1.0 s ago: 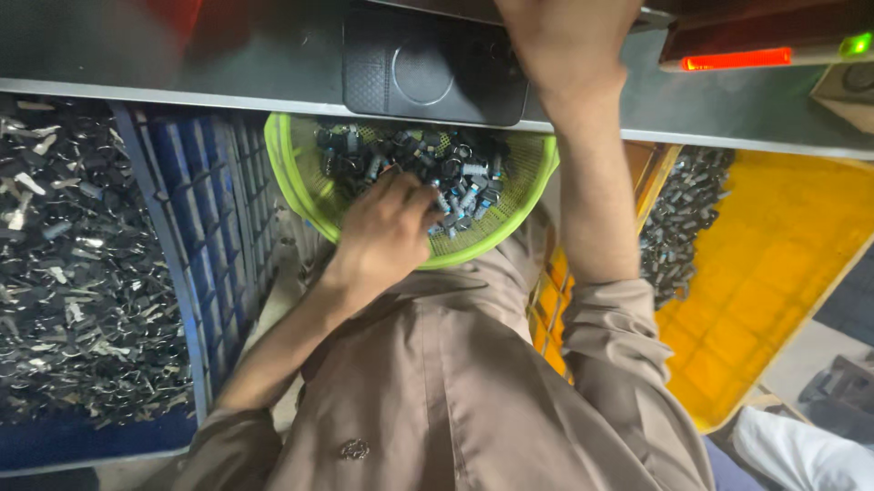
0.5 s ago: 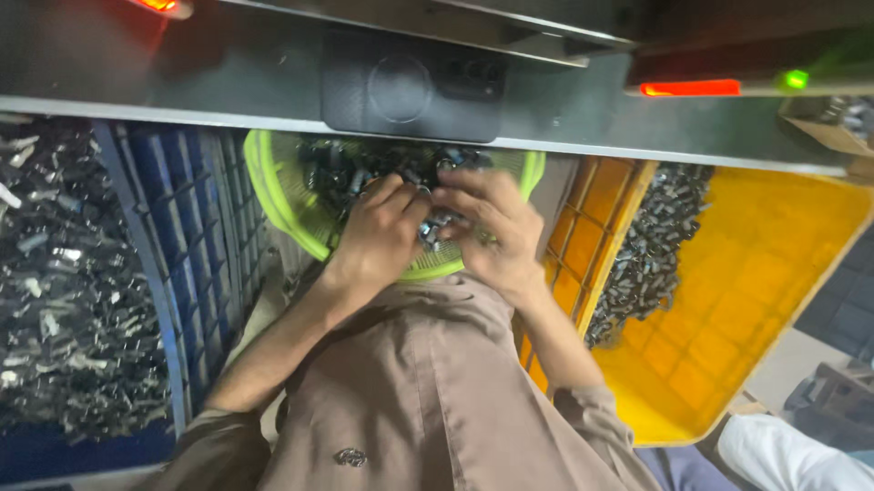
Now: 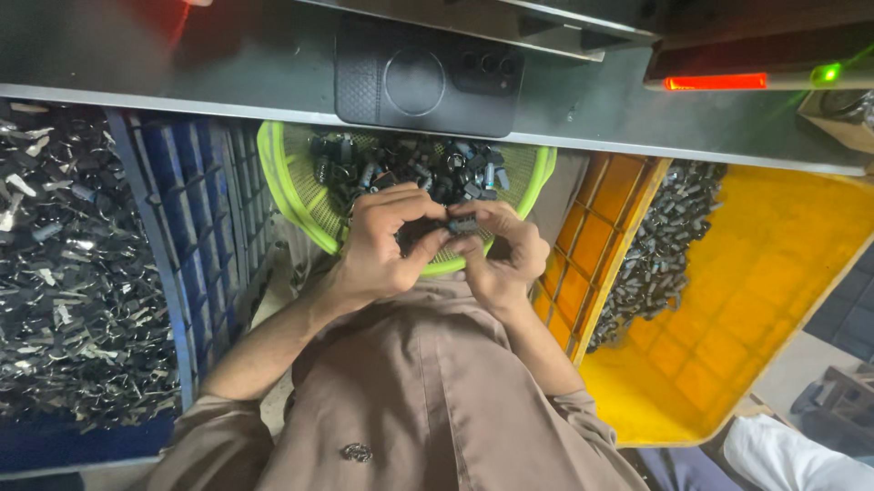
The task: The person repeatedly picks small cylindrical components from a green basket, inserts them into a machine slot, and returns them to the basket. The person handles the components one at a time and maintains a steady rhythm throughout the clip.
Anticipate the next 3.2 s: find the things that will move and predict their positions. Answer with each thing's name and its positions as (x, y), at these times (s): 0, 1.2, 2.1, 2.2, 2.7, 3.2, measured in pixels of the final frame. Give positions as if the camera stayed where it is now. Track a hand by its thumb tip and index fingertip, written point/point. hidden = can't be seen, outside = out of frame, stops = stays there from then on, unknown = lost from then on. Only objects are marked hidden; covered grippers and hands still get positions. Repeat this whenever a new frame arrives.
small grey-blue cylindrical component: hidden hidden (429, 217) (442, 206) (534, 28) hidden
left hand: (441, 235)/(439, 220) (360, 208)/(352, 200) (413, 228)/(407, 217) (407, 237)/(402, 228) (376, 230)/(384, 236) (338, 227)/(351, 232)

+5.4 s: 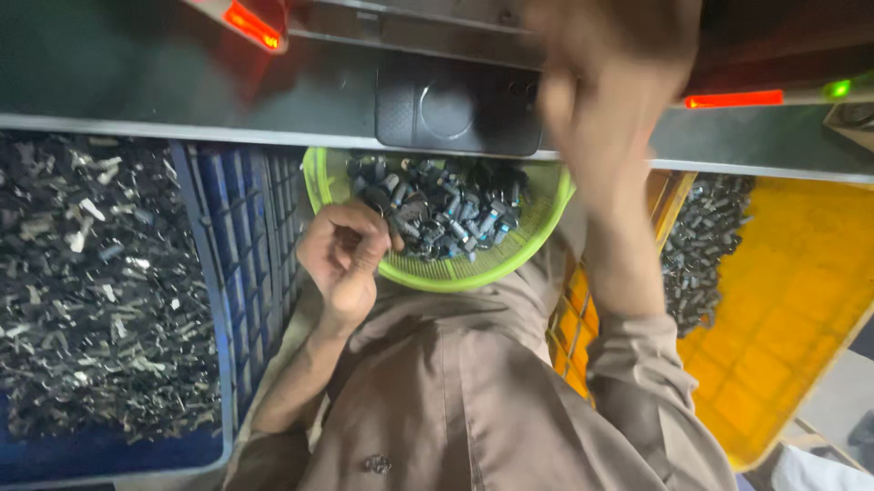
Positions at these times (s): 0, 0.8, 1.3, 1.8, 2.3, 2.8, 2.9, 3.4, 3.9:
small grey-blue cylindrical component: hidden (441, 220) (548, 18) hidden hidden hidden hidden hidden hidden
small grey-blue cylindrical component: hidden hidden hidden hidden (447, 228) (475, 196) (515, 154) outside outside
left hand: (380, 239)/(370, 231) (416, 255)/(423, 242) (393, 262)/(390, 260) (394, 256)/(390, 256) (422, 240)/(418, 230) (391, 269)/(382, 262) (388, 263)/(375, 265) (418, 261)/(401, 268) (412, 242)/(401, 224)
right hand: (548, 99)/(529, 91) (439, 222)/(458, 209) (558, 37)/(583, 52) unknown

